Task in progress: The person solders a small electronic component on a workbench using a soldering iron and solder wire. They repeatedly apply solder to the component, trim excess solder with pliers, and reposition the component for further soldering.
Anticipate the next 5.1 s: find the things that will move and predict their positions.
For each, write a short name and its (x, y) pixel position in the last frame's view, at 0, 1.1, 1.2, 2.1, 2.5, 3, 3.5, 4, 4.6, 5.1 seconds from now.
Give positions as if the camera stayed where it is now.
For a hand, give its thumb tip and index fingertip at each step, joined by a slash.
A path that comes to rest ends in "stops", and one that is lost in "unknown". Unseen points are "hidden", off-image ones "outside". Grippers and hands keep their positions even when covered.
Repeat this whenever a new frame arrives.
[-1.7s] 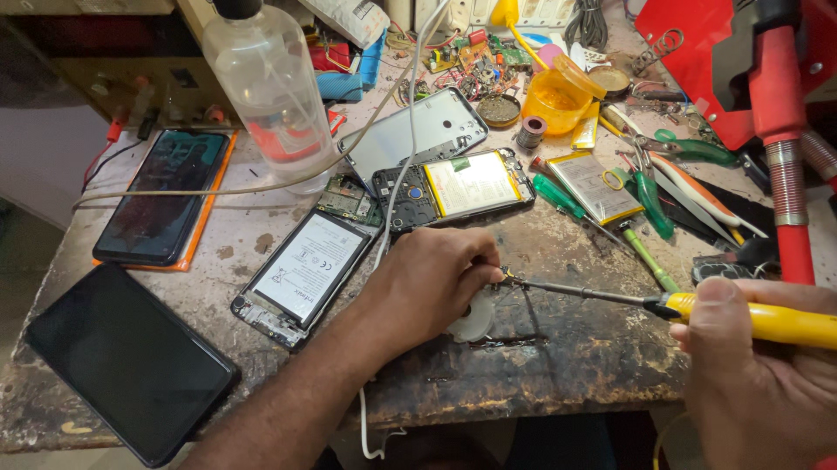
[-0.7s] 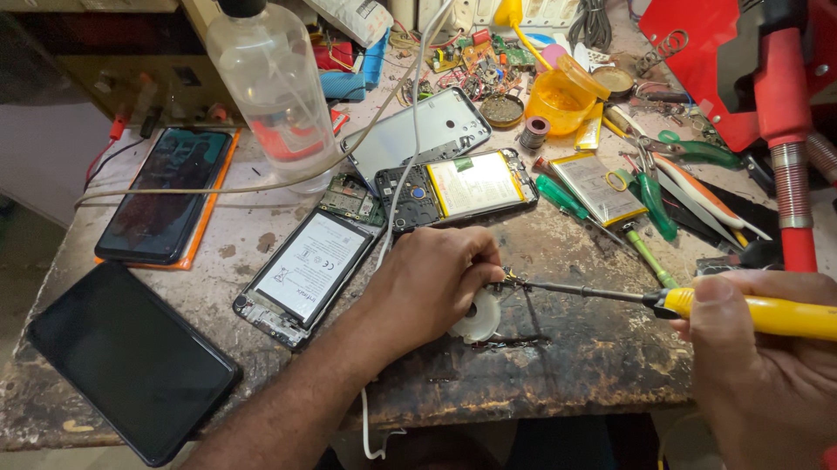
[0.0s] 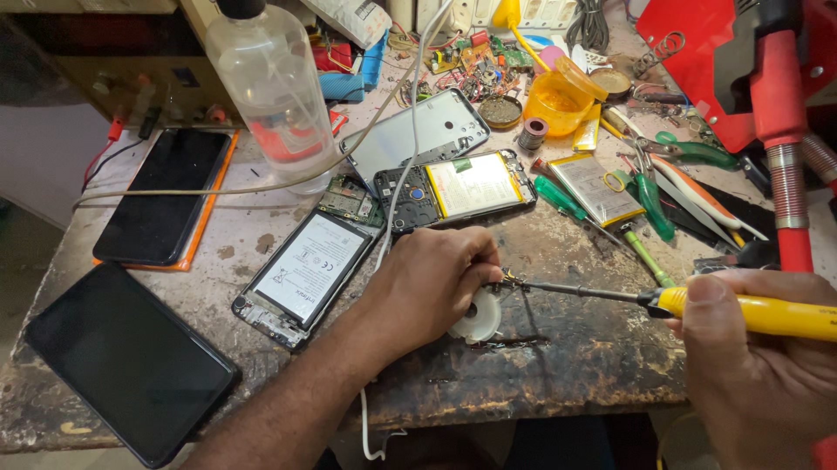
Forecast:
left hand: (498, 273)/(491, 268) (497, 267)/(487, 262) (497, 267)/(487, 262) (500, 290)/(494, 279) (501, 294)/(490, 284) (507, 293)/(493, 282) stops
right hand: (703, 284)/(714, 283) (705, 267)/(712, 277) (702, 268)/(709, 278) (713, 267)/(723, 272) (711, 272)/(722, 272) (718, 275)/(729, 276) (708, 272)/(718, 283) (714, 280)/(716, 291) (702, 269)/(709, 285) (707, 276)/(711, 287)

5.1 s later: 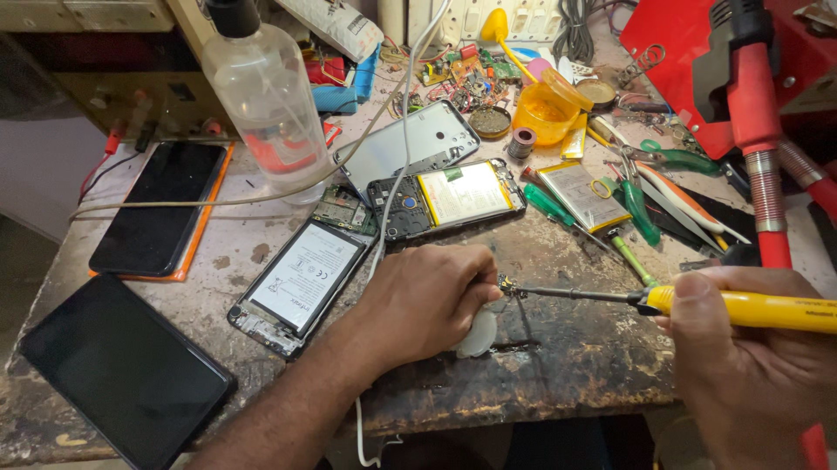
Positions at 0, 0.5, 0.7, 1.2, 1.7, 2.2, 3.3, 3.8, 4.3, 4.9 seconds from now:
yellow soldering iron: (659, 300) (654, 298) (652, 297) (689, 313) (833, 215) outside (703, 58) stops
white solder wire spool: (475, 333) (475, 331) (475, 331) (473, 337) (453, 295) (460, 281) hidden hidden (456, 283) (459, 294)
green-handled pliers: (638, 175) (638, 175) (638, 175) (638, 175) (638, 175) (638, 175) (638, 175) (637, 179) (625, 184) (483, 186)
left hand: (497, 295)/(487, 284) (494, 293)/(484, 285) (495, 293)/(485, 284) (493, 300)/(483, 290) (471, 237)/(463, 237) (479, 230)/(474, 228) (487, 276)/(506, 259) (493, 251)/(483, 240) (465, 219)/(460, 223) (482, 237)/(496, 235)
right hand: (691, 281)/(696, 292) (683, 275)/(689, 286) (684, 277)/(690, 290) (707, 308)/(706, 306) (820, 250)/(803, 250) outside (552, 270)/(557, 257) (649, 200)/(660, 184) (639, 202)/(640, 185) (492, 292)/(530, 242)

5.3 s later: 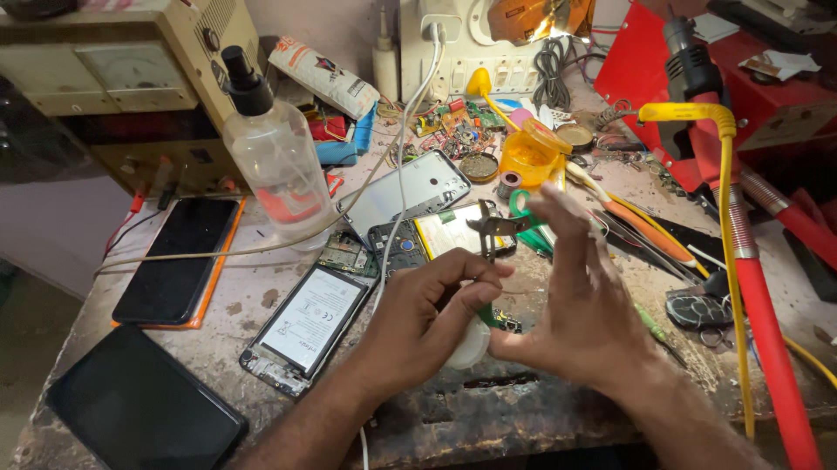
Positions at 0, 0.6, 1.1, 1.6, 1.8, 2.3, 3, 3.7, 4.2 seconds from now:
white solder wire spool: (468, 343) (461, 349) (462, 370) (460, 373) (458, 351) (458, 346) (456, 346) (460, 339) (454, 350)
green-handled pliers: (496, 236) (559, 312) (554, 322) (561, 328) (551, 331) (543, 337) (547, 338) (581, 314) (536, 346)
light green screwdriver: (651, 325) (651, 325) (651, 325) (651, 325) (651, 325) (651, 325) (651, 325) (650, 304) (648, 289)
left hand: (490, 289)/(494, 283) (480, 287)/(475, 286) (489, 313)/(480, 314) (508, 332)/(505, 297) (497, 305)/(501, 292) (490, 294)/(492, 295) (487, 294)/(496, 300) (489, 285)/(499, 289) (490, 293)/(498, 298)
right hand: (488, 328)/(538, 198) (573, 379)/(554, 281) (572, 389)/(537, 276) (589, 392)/(550, 297) (569, 389)/(537, 301) (570, 399)/(531, 300) (576, 397)/(549, 321) (574, 362)/(589, 278) (584, 410)/(528, 320)

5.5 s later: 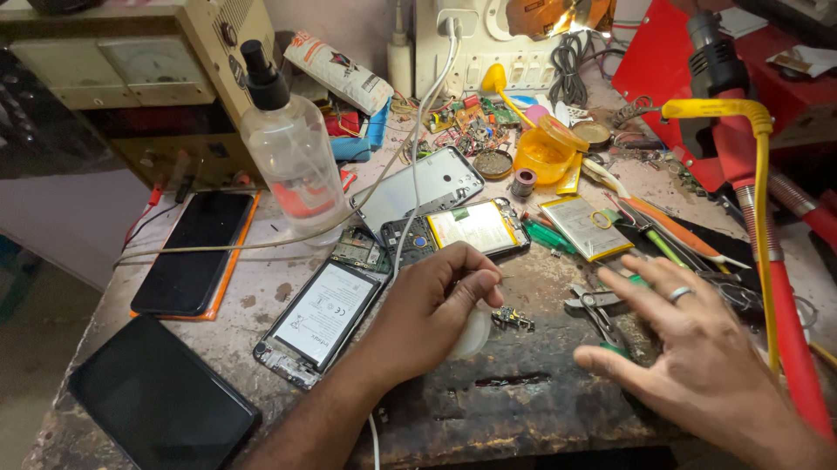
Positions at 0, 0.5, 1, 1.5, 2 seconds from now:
left hand: (493, 276)/(493, 282) (505, 289)/(508, 296) (497, 284)/(489, 274) (469, 250)/(462, 238) (466, 245)/(460, 234)
right hand: (584, 353)/(606, 268) (532, 301)/(538, 274) (512, 278)/(520, 268) (509, 188)/(503, 118) (498, 182)/(500, 120)

